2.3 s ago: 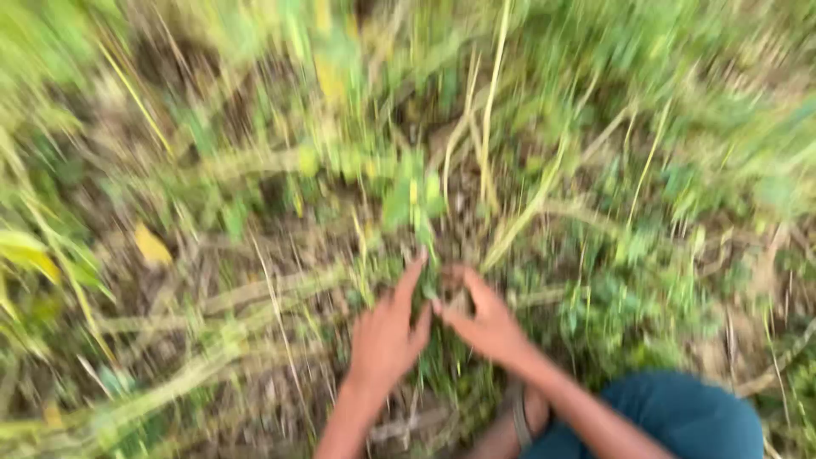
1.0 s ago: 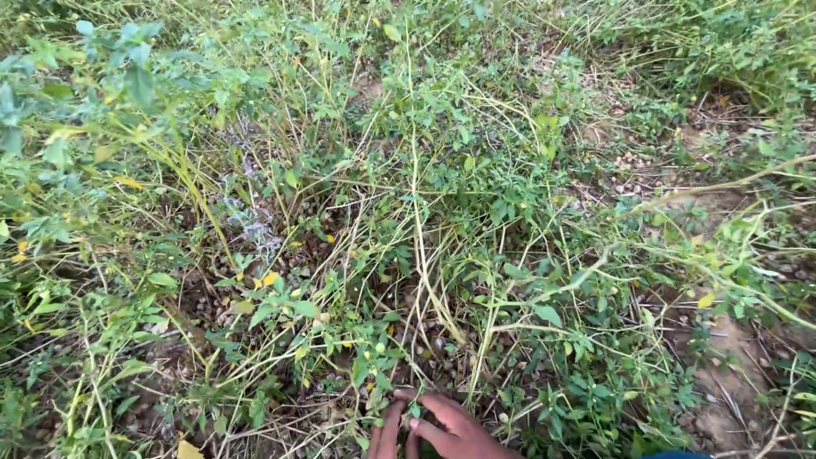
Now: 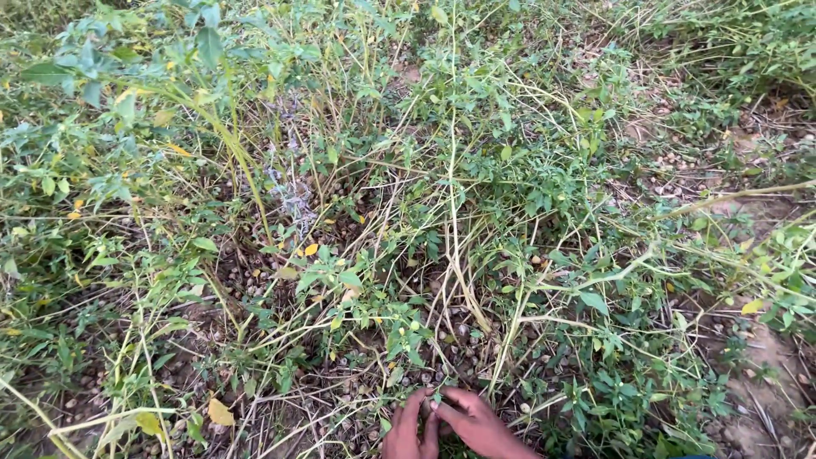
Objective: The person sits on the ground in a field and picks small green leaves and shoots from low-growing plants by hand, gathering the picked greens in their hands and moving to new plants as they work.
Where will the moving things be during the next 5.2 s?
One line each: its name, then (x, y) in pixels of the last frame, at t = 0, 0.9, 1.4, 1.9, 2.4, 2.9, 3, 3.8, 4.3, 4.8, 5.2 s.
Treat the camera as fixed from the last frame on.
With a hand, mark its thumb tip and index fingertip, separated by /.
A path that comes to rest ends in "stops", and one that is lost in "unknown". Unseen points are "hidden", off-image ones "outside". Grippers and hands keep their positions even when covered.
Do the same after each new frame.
small round brown husked fruit: hidden (366, 398) (385, 421) (406, 448) (393, 458) (389, 397) (386, 395) (386, 398) (390, 397) stops
left hand: (432, 418)/(425, 384) (352, 412)/(338, 401) unknown
right hand: (436, 406)/(426, 397) (371, 384)/(366, 373) (379, 420)/(371, 405) (416, 435)/(401, 425) outside/(388, 434) (392, 415)/(382, 396) (389, 411)/(381, 396) (387, 416)/(389, 389) (391, 414)/(395, 395) (393, 412)/(394, 387) (402, 413)/(396, 394)

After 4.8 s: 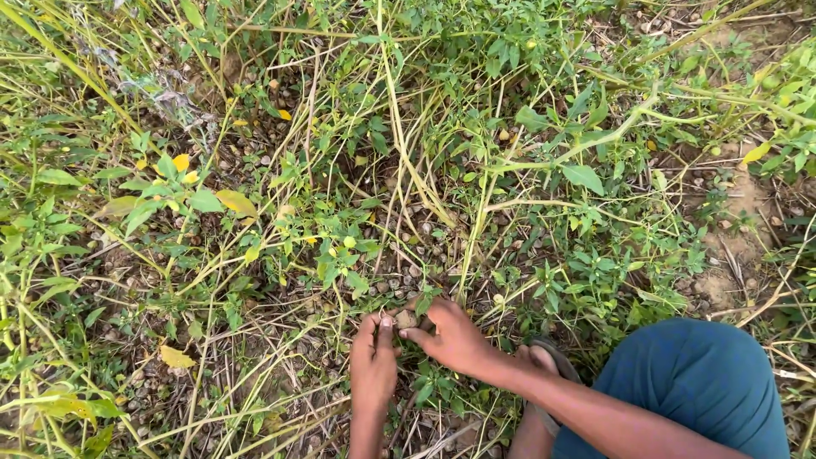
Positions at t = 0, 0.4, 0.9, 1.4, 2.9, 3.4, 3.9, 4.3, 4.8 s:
small round brown husked fruit: (407, 319) (408, 320) (410, 308) (423, 305) (421, 309) (414, 338) (407, 369) (388, 419) outside
left hand: (385, 321)/(396, 318) (394, 329)/(408, 330) (385, 317)/(396, 316) (398, 311)/(406, 306) (395, 314)/(402, 305) (458, 410)/(424, 367) (580, 436)/(569, 422) (569, 436)/(564, 432) outside
right hand: (406, 334)/(409, 310) (415, 335)/(410, 316) (410, 324)/(403, 297) (416, 321)/(409, 299) (416, 323)/(408, 299) (395, 359)/(392, 330) (396, 384)/(393, 356) (374, 406)/(373, 387) outside

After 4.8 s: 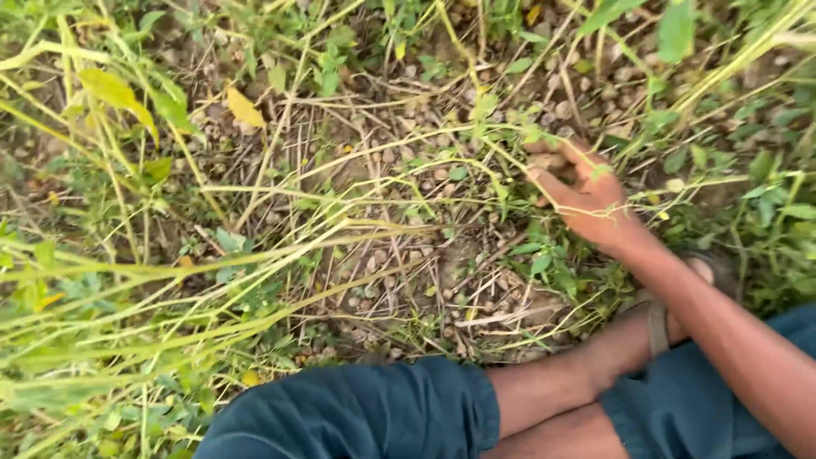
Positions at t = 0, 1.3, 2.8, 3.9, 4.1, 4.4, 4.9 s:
left hand: (724, 311)/(697, 321) (326, 354)/(288, 342) outside (260, 290)/(270, 274) (262, 289)/(272, 263) (270, 285)/(276, 266) (270, 281)/(272, 258)
right hand: (532, 173)/(527, 151) (318, 184)/(327, 171) (270, 321)/(272, 317) (278, 265)/(245, 255) (280, 261)/(241, 260) (277, 266)/(255, 261) (262, 277)/(252, 267)

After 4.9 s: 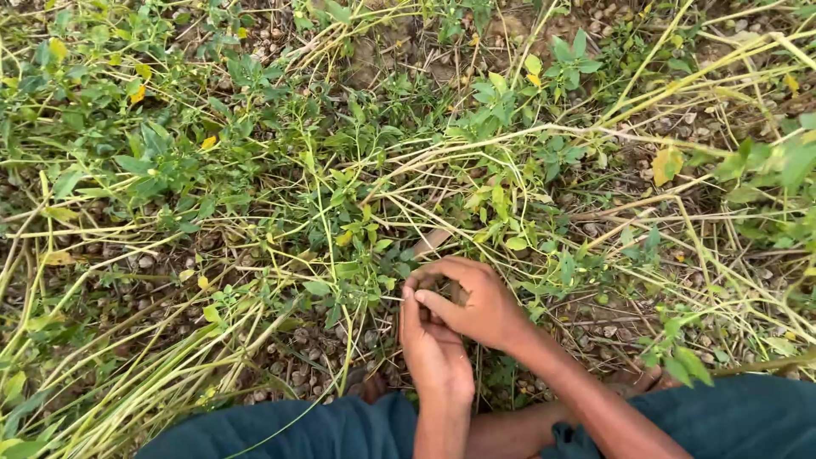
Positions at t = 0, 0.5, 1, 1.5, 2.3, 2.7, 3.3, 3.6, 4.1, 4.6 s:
left hand: (407, 294)/(415, 272) (400, 298)/(396, 275) (394, 298)/(403, 271) (391, 296)/(404, 267) (400, 303)/(380, 280) (385, 288)/(379, 248) (443, 305)/(424, 263) (391, 269)/(402, 250) (369, 309)/(373, 284) (365, 297)/(393, 269)
right hand: (424, 295)/(416, 276) (434, 280)/(414, 258) (432, 283)/(417, 271) (426, 287)/(425, 277) (444, 253)/(425, 253) (516, 392)/(491, 394) (447, 290)/(421, 243) (471, 300)/(424, 304) (461, 264)/(423, 265) (476, 255)/(426, 264)

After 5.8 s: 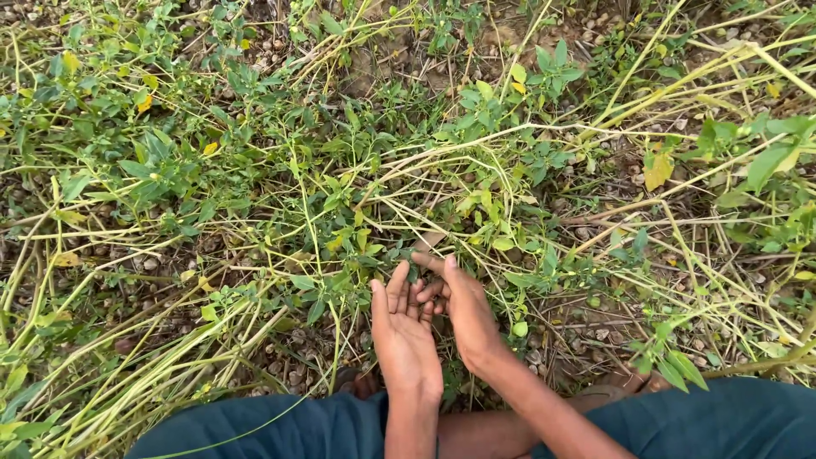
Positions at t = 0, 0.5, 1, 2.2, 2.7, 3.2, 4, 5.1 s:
left hand: (371, 287)/(406, 264) (369, 284)/(397, 256) (365, 284)/(400, 258) (363, 282)/(396, 254) (362, 282)/(393, 253) (362, 281)/(392, 254) (362, 283)/(392, 255) (393, 284)/(395, 253)
right hand: (450, 260)/(413, 261) (456, 259)/(419, 272) (455, 257)/(433, 278) (432, 269)/(414, 277) (429, 269)/(414, 277) (429, 269)/(419, 286) (424, 272)/(410, 283) (422, 276)/(420, 266)

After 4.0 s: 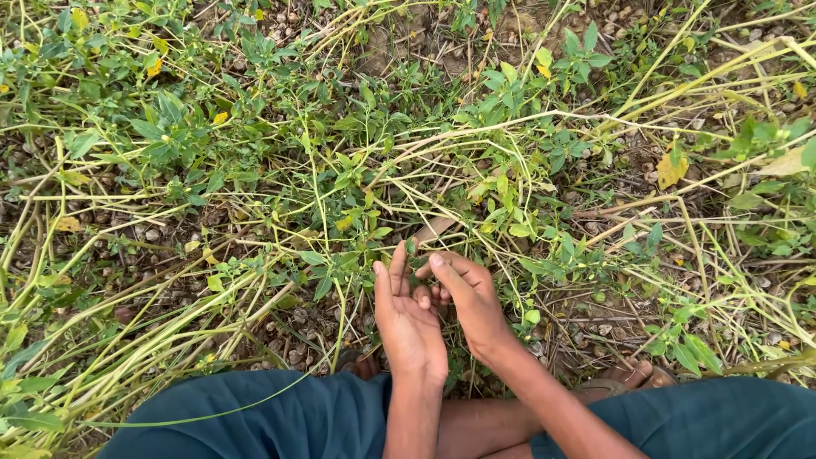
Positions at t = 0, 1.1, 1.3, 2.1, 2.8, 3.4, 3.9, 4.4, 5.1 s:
small green leafy sprig: (416, 259) (419, 266) (424, 263) (415, 257) (382, 260) (386, 264) (386, 262) (394, 264) (408, 252)
left hand: (374, 269)/(405, 243) (405, 272)/(408, 241) (413, 278)/(411, 250) (414, 269)/(408, 255) (386, 276)/(381, 264) (390, 273)/(389, 261) (392, 270)/(388, 255) (385, 274)/(387, 259) (406, 266)/(404, 248)
right hand: (437, 262)/(421, 272) (434, 266)/(432, 255) (439, 263)/(439, 252) (423, 272)/(413, 243) (404, 263)/(402, 246) (404, 268)/(399, 252) (406, 267)/(400, 258) (414, 270)/(412, 260) (425, 259)/(411, 239)

